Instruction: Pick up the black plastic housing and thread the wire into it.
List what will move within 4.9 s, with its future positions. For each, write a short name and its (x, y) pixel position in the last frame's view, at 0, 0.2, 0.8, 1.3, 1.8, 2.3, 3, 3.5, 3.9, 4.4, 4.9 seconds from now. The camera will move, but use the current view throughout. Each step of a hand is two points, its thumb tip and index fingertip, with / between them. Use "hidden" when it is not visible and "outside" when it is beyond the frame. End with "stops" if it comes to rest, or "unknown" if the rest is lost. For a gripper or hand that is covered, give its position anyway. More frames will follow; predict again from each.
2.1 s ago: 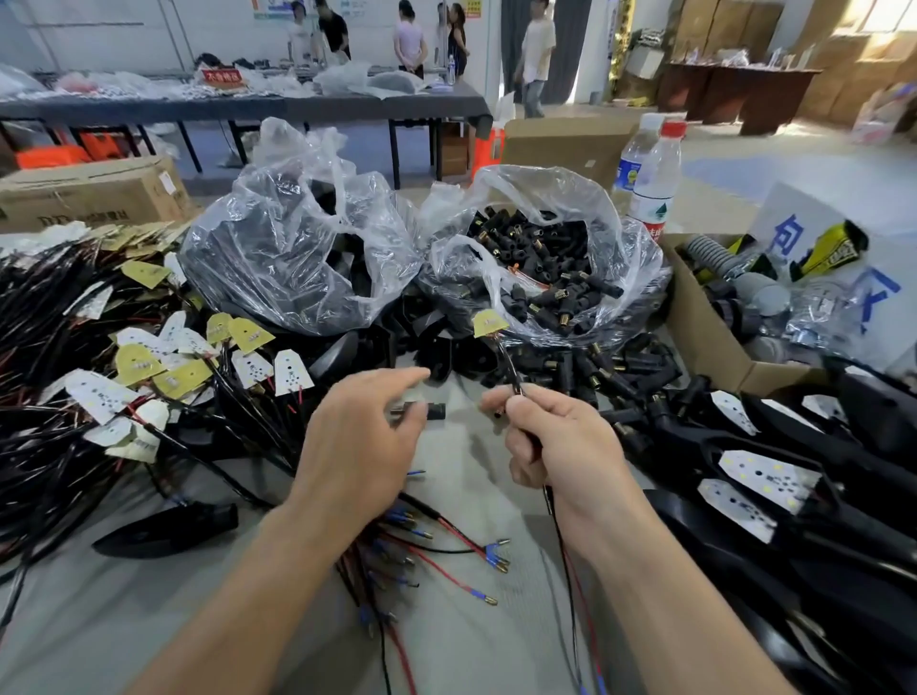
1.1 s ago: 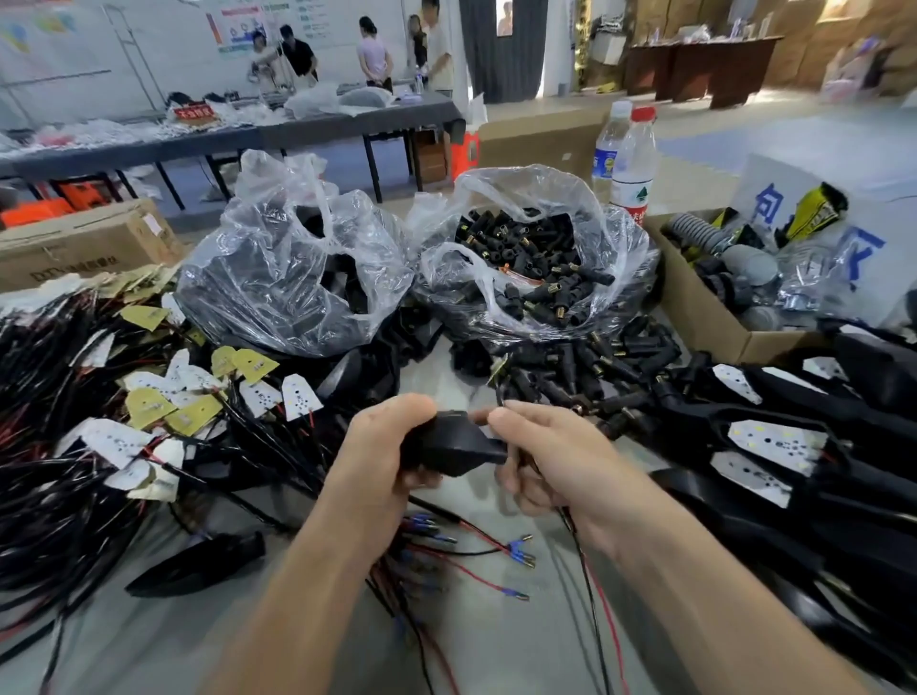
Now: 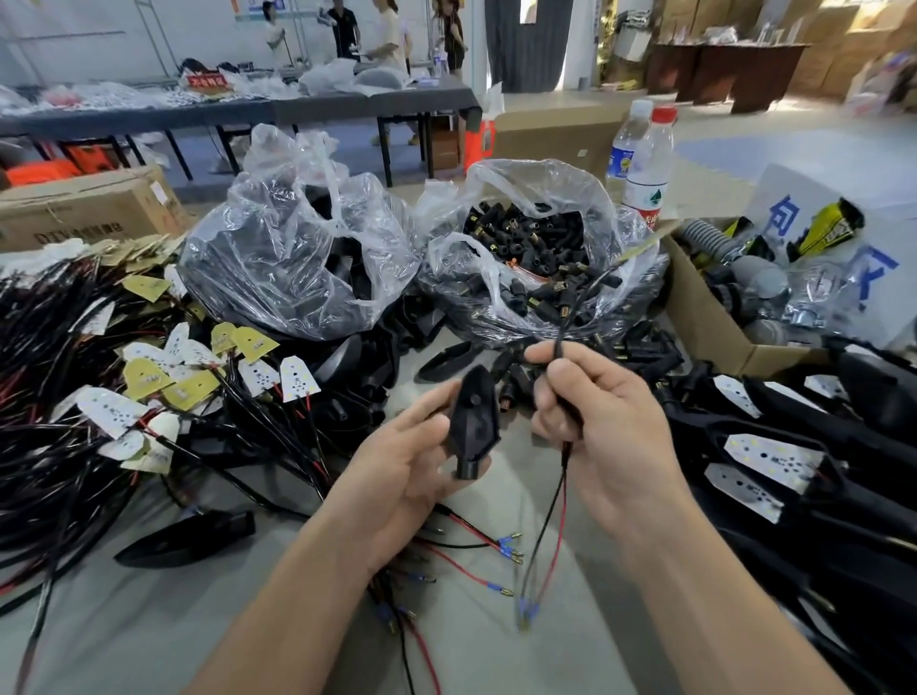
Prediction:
black cable with LED board and red/black leads: (563, 394) (565, 394) (542, 493) (579, 339) (617, 328) (617, 341) (570, 383) (566, 394) (534, 388) (431, 375) (410, 456)
black plastic housing: (473, 420) (506, 443) (457, 413) (476, 422) (489, 432) (494, 441) (514, 445) (528, 441) (527, 406) (565, 363) (501, 407)
left hand: (450, 424)/(471, 384) (485, 445)/(496, 408) (436, 416)/(441, 393) (459, 431)/(463, 399) (470, 437)/(475, 404) (476, 438)/(479, 409) (497, 462)/(513, 407) (513, 475)/(515, 412) (436, 427)/(431, 400) (293, 374)/(290, 371) (478, 440)/(483, 421)
right hand: (544, 369)/(525, 361) (543, 375)/(528, 387) (536, 528)/(582, 525) (543, 376)/(549, 396) (567, 365)/(567, 375) (550, 381)/(552, 387) (502, 419)/(506, 417) (510, 426)/(513, 429) (503, 418)/(514, 392) (579, 367)/(598, 331) (511, 426)/(523, 339)

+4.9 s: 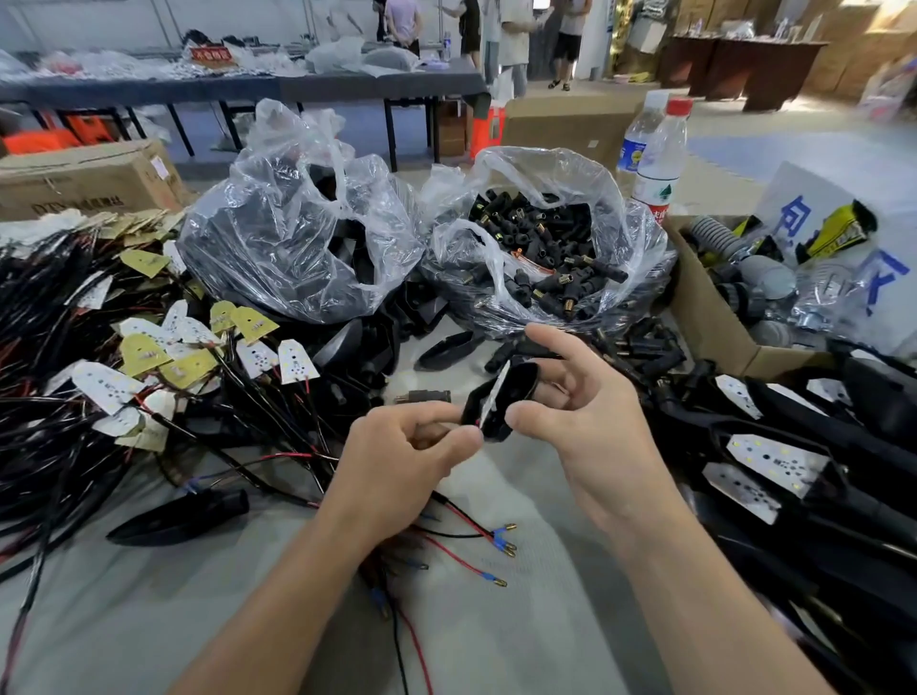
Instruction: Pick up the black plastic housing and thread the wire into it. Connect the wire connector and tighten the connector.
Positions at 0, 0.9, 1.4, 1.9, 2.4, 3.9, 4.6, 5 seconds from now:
black cable with LED board and red/black leads: (408, 444) (394, 432) (413, 425) (440, 383) (409, 454) (511, 469) (516, 563) (520, 564)
black plastic housing: (502, 398) (487, 398) (522, 404) (565, 385) (484, 580) (394, 631) (393, 660) (391, 660)
black plastic housing: (179, 517) (179, 517) (179, 517) (246, 507) stops
left hand: (477, 430)/(483, 412) (440, 425)/(445, 380) (426, 445)/(430, 366) (411, 389)/(400, 442) (385, 368)/(418, 385) (520, 480)/(520, 527) (438, 408)/(458, 402) (433, 401)/(454, 415)
right hand: (511, 418)/(527, 330) (499, 396)/(493, 392) (525, 396)/(510, 397) (574, 372)/(564, 380) (466, 572)/(460, 570) (532, 377)/(510, 386) (565, 395)/(545, 369) (568, 371)/(563, 377)

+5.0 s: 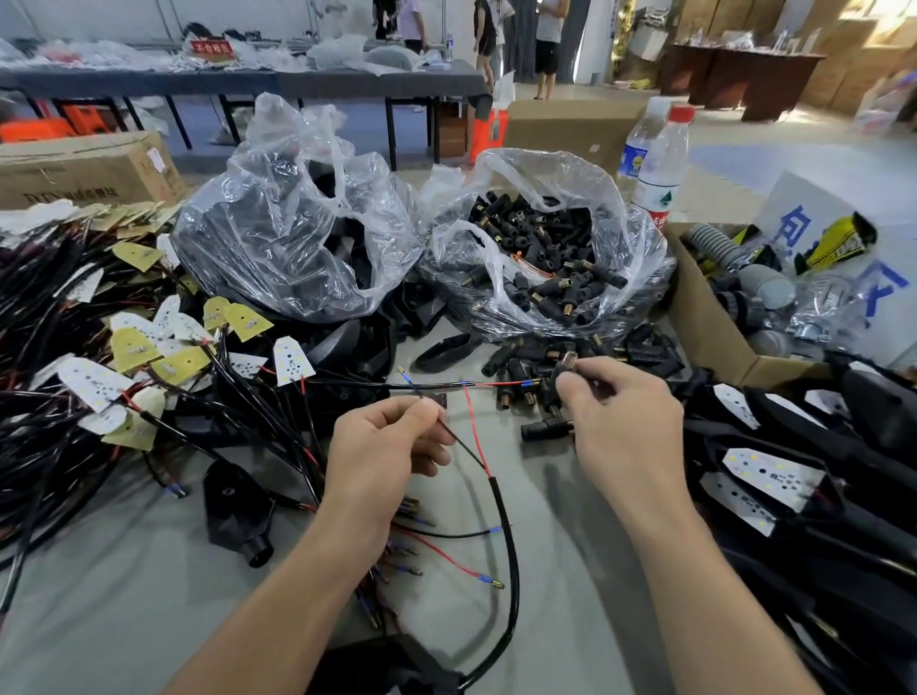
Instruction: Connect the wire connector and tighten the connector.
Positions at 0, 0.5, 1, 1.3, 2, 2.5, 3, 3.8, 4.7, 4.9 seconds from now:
black connector with brass thread: (577, 375) (507, 389) (501, 397) (497, 406) (500, 409) (492, 429) (485, 434) (458, 441) (430, 412) (431, 411)
left hand: (428, 405)/(449, 420) (475, 437)/(449, 459) (469, 443)/(443, 471) (481, 437)/(478, 450) (493, 451)/(488, 462) (497, 457)/(474, 420) (484, 463)/(498, 431) (467, 469)/(468, 449) (448, 430)/(447, 412) (451, 429)/(447, 411)
right hand: (566, 377)/(560, 382) (521, 380)/(514, 371) (508, 392)/(496, 373) (510, 399)/(497, 388) (504, 407)/(500, 404) (495, 420)/(491, 414) (502, 388)/(498, 389) (510, 420)/(491, 381) (499, 437)/(488, 445) (497, 438)/(485, 445)

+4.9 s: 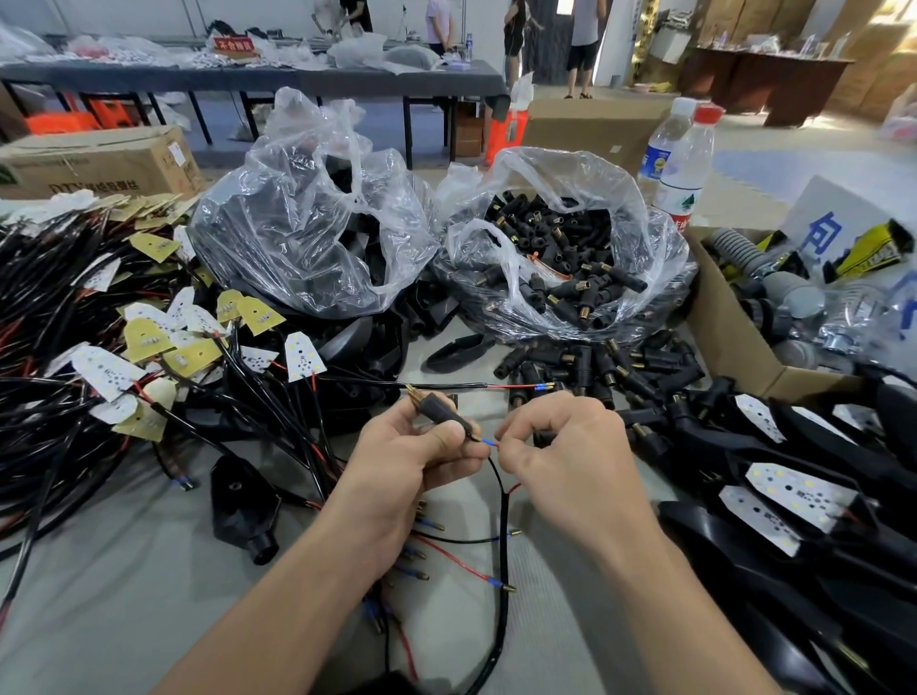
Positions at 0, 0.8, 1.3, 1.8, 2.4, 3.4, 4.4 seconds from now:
black cable with LED board and red/black leads: (504, 580) (510, 592) (513, 587) (514, 595) (506, 589) (511, 581) (476, 551)
left hand: (461, 431)/(457, 413) (471, 441)/(473, 421) (463, 430)/(464, 422) (463, 419)/(445, 426) (462, 421)/(459, 412) (451, 415)/(452, 411) (455, 421)/(476, 422)
right hand: (509, 443)/(495, 449) (484, 442)/(472, 438) (496, 438)/(494, 445) (492, 444)/(490, 454) (490, 443)/(487, 462) (484, 434)/(503, 422) (468, 454)/(458, 420)

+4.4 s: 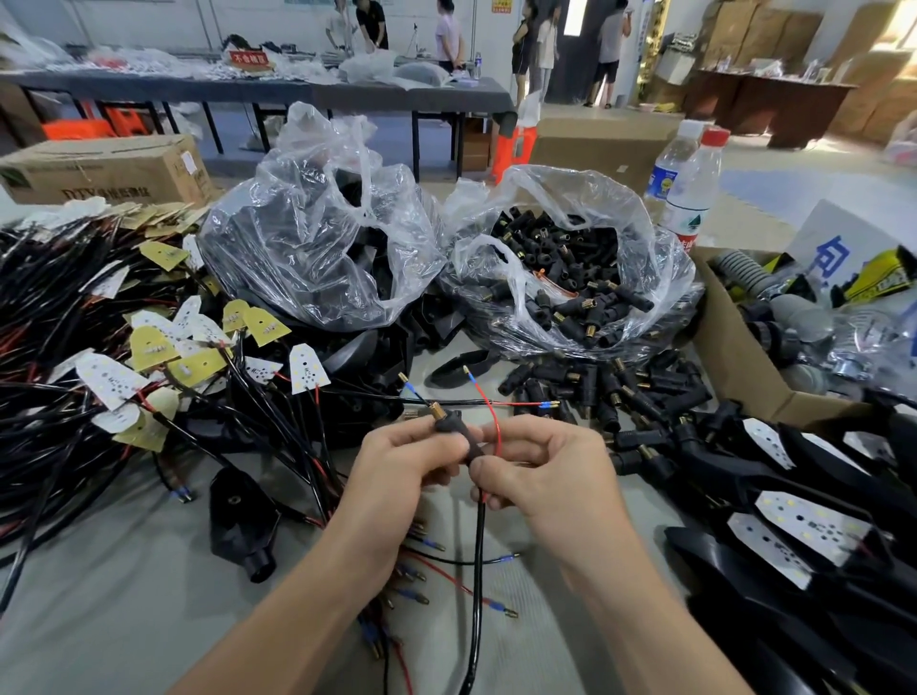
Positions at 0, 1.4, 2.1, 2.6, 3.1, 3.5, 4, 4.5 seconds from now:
black cable with LED board and red/black leads: (479, 573) (453, 587) (440, 582) (430, 583) (439, 586) (433, 585) (441, 589) (446, 590)
black connector with brass thread: (456, 431) (432, 436) (429, 434) (434, 436) (437, 435) (444, 433) (448, 435) (422, 445)
left hand: (460, 439)/(481, 440) (398, 391)/(436, 414) (397, 390)/(433, 411) (405, 395)/(433, 415) (408, 393)/(438, 415) (422, 393)/(447, 414) (423, 395)/(463, 412) (393, 383)/(448, 388)
right hand: (472, 472)/(462, 438) (494, 470)/(491, 487) (488, 469)/(487, 488) (486, 464)/(474, 460) (483, 450)/(477, 441) (485, 458)/(475, 438) (480, 456)/(473, 449) (445, 470)/(448, 491)

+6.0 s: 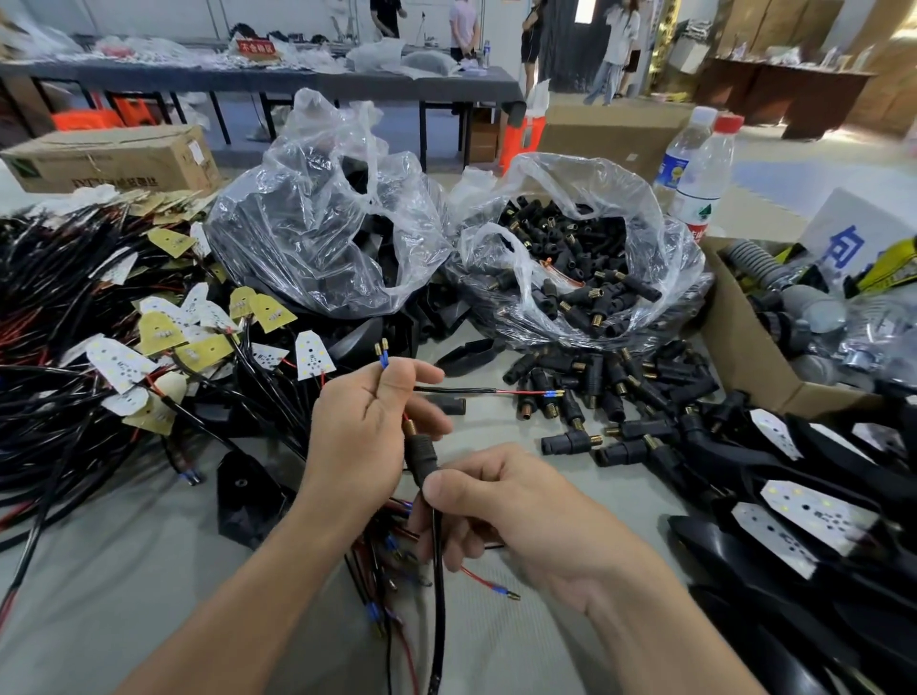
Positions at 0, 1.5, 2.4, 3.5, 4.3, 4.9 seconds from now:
black cable with LED board and red/black leads: (438, 573) (426, 565) (497, 450) (531, 413) (547, 404) (529, 420)
black plastic housing: hidden hidden (379, 643) (474, 551) (483, 514) (453, 474)
black connector with brass thread: (420, 456) (453, 437) (543, 402) (598, 389) (610, 390) (574, 406)
left hand: (396, 348)/(439, 376) (445, 382)/(454, 372) (497, 454)/(471, 498) (515, 507)/(515, 448) (495, 514)/(513, 455) (465, 446)/(473, 431)
right hand: (422, 483)/(414, 525) (432, 460)/(434, 482) (508, 425)/(500, 420) (552, 396)/(548, 404) (558, 392)/(561, 384) (518, 409)/(513, 410)

